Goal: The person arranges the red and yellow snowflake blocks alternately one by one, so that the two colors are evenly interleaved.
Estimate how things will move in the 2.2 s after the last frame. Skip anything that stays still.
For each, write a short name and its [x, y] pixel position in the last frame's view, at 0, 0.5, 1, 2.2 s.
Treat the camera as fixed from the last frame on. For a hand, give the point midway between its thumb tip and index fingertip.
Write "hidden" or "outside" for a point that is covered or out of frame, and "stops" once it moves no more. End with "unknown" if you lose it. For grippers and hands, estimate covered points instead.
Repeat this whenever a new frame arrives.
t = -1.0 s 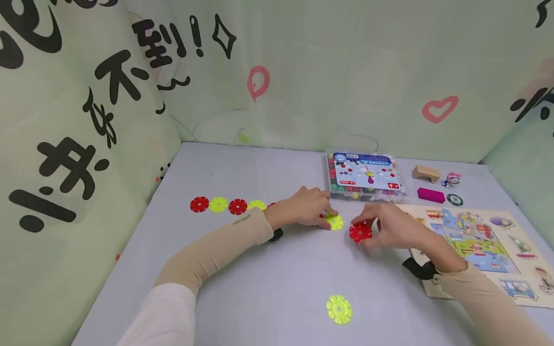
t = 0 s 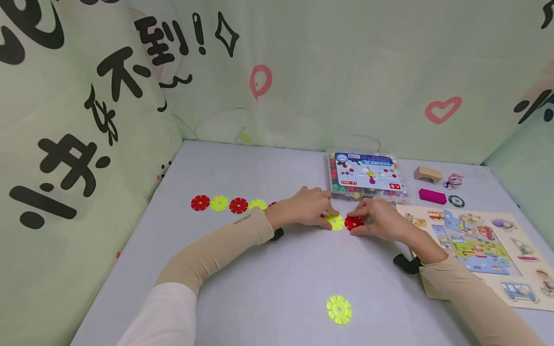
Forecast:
yellow snowflake block: [339, 309] [339, 309] [344, 313] [384, 228]
left hand: [342, 222] [347, 223] [363, 227] [363, 227]
right hand: [353, 223] [344, 284] [341, 316] [382, 230]

